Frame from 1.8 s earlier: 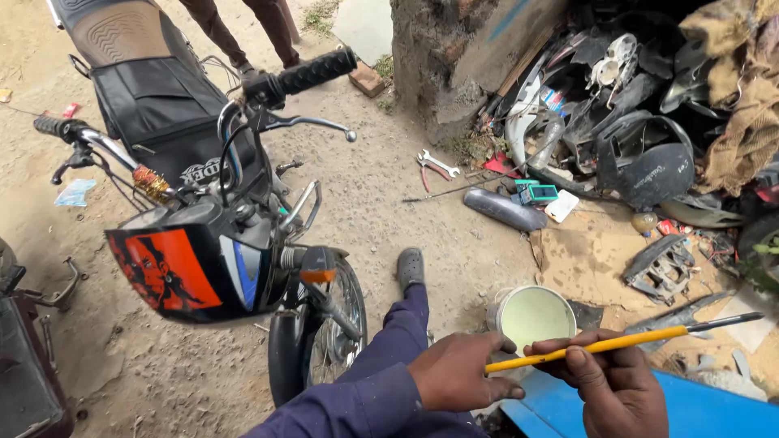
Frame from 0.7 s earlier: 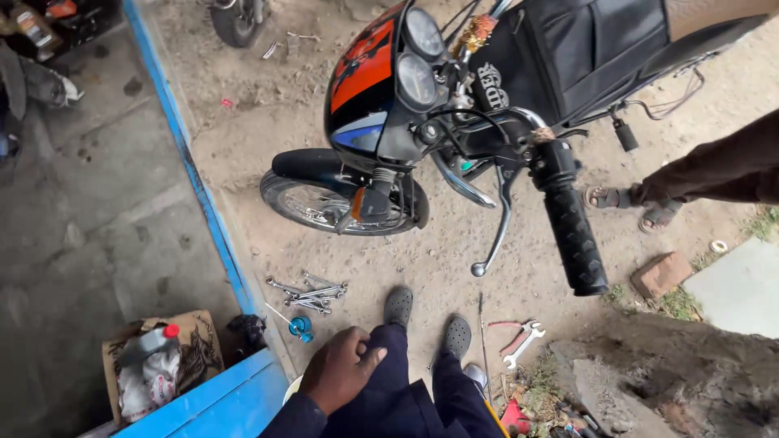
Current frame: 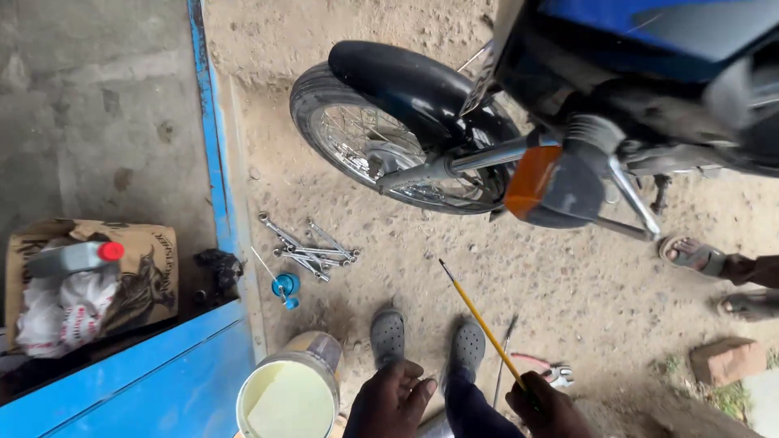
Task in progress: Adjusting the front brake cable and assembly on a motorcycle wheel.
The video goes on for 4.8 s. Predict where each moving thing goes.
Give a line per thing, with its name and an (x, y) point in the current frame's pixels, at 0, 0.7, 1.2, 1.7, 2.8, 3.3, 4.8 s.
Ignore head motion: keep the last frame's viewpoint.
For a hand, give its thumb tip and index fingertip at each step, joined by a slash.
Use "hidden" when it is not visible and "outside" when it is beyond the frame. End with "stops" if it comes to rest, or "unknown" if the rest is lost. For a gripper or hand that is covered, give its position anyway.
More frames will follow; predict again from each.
yellow screwdriver with green handle: (497, 347) (424, 279) (414, 272) (414, 270) (404, 268) (382, 280) (379, 275)
left hand: (433, 374)/(417, 365) (418, 235)/(417, 244) (420, 240)/(415, 240) (423, 239)/(418, 237) (407, 266)/(395, 270) (380, 295)/(368, 306) (385, 280)/(373, 279)
right hand: (512, 390)/(520, 385) (424, 302)/(419, 301) (411, 299)/(403, 293) (411, 295)/(403, 290) (397, 293)/(390, 289) (392, 265)/(385, 267) (389, 253)/(388, 250)

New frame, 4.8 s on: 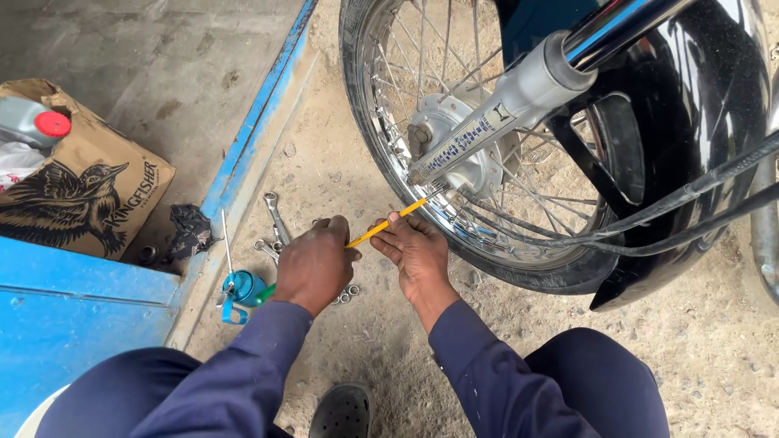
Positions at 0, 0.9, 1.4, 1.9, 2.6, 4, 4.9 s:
yellow screwdriver with green handle: (353, 245) (363, 247) (361, 247) (365, 249) (349, 246) (325, 255) (326, 255)
left hand: (359, 255)/(339, 242) (380, 256)/(360, 247) (375, 250)/(359, 247) (378, 239)/(364, 249) (377, 238)/(358, 239) (375, 240)/(361, 240) (383, 239)/(363, 233)

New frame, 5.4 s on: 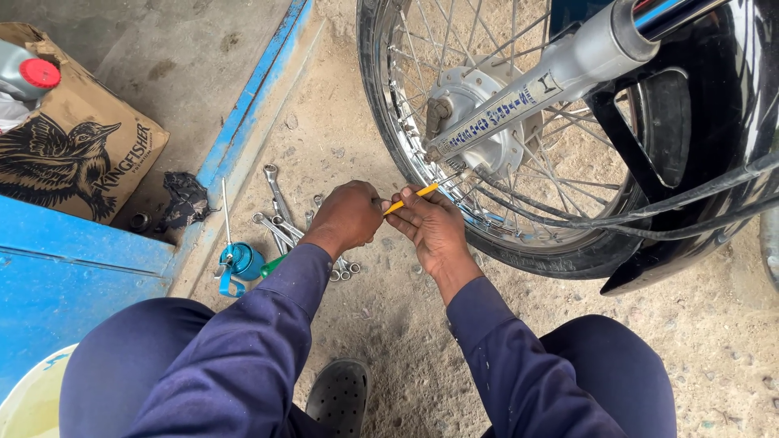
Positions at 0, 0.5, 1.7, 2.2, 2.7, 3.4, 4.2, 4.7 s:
yellow screwdriver with green handle: (377, 217) (393, 222) (452, 336) stops
black cable with metal end fitting: (657, 234) (657, 234) (657, 234) (657, 234) (682, 213) (683, 221) (721, 221) (750, 222)
left hand: (388, 203)/(375, 209) (399, 212)/(385, 219) (456, 137)/(437, 126) (543, 206)/(535, 229) (521, 160)/(507, 182) (512, 162)/(512, 174) (559, 166)/(542, 163) (576, 186)/(564, 182)
right hand: (406, 189)/(406, 192) (412, 199)/(413, 196) (428, 288)/(433, 280) (568, 243)/(572, 232) (586, 191)/(568, 195) (591, 204)/(579, 201) (615, 206)/(592, 206) (629, 198)/(595, 209)

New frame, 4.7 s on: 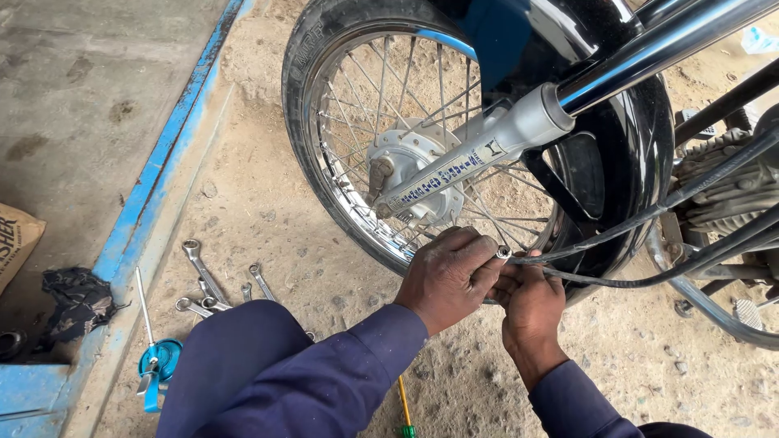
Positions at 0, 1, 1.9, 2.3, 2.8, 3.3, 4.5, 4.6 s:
black cable with metal end fitting: (633, 282) (628, 285) (632, 292) (646, 320) (639, 295) stops
spoked motorcycle front wheel: (432, 164) (432, 164) (432, 164) (432, 164) (432, 164) (432, 164) (438, 155) (437, 149)
left hand: (497, 259)/(487, 257) (501, 261)/(489, 259) (485, 232)/(477, 216) (509, 237)/(496, 210) (474, 199)/(462, 198) (481, 166)/(466, 146) (480, 155)/(461, 148) (491, 155)/(475, 148)
right hand: (536, 251)/(512, 263) (539, 251)/(506, 263) (539, 250)/(518, 261) (537, 256)/(510, 266) (444, 325)/(449, 319) (435, 376)/(439, 360) (478, 297)/(477, 271) (474, 294)/(474, 270)

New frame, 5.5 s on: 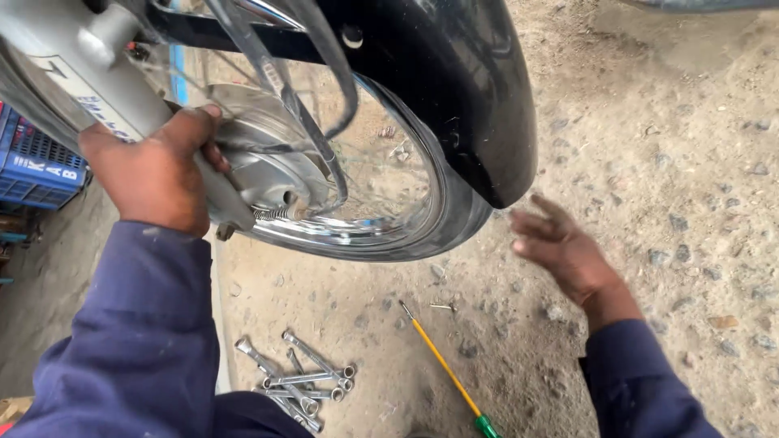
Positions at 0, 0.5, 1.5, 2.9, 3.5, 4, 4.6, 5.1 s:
black cable with metal end fitting: (344, 109) (330, 111) (319, 98) (295, 74) (354, 88) (366, 108) (375, 119) (402, 119)
spoked motorcycle front wheel: (262, 134) (270, 141) (268, 130) (198, 134) stops
left hand: (210, 102)/(151, 84) (216, 108)/(168, 101) (215, 101)/(160, 99) (127, 57)/(200, 89) (156, 81)/(209, 88) (243, 121)/(206, 124) (240, 127)/(210, 125) (238, 131)/(213, 126)
right hand: (516, 237)/(534, 187) (411, 266)/(421, 233) (445, 286)/(440, 281) (246, 161)/(241, 117) (275, 151)/(278, 137) (278, 157)/(283, 147) (274, 172)/(274, 148) (304, 192)/(302, 184)

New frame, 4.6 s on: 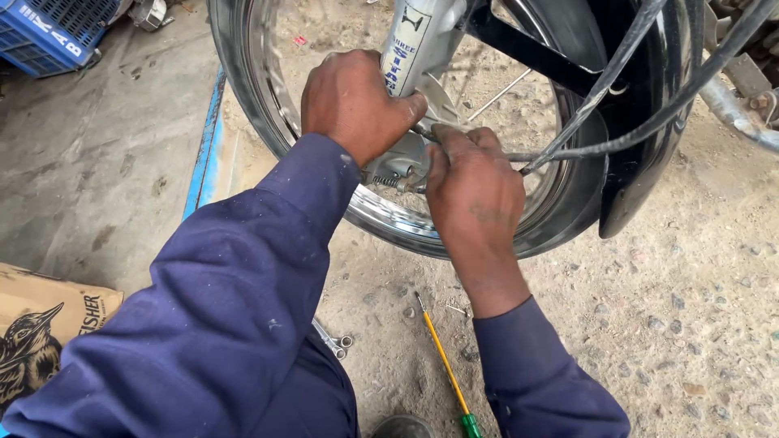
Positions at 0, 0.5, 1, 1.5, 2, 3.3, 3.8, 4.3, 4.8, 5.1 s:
black cable with metal end fitting: (584, 151) (588, 156) (589, 145) (584, 134) (587, 125) (594, 116) (585, 140) (592, 163) (604, 182) (578, 186)
left hand: (415, 104)/(381, 91) (413, 107)/(381, 92) (417, 116)/(378, 97) (415, 127)/(377, 107) (444, 220)/(422, 203) (480, 227)/(504, 234) (381, 191)/(380, 194) (386, 200)/(385, 202) (405, 202)/(409, 180) (378, 202)/(363, 208)
right hand: (435, 155)/(442, 134) (468, 183)/(466, 175) (422, 215)/(434, 201) (449, 222)/(443, 212) (482, 224)/(469, 212) (491, 185)/(454, 177) (411, 202)/(413, 188) (450, 250)/(444, 236) (473, 234)/(469, 214) (488, 199)/(474, 192)

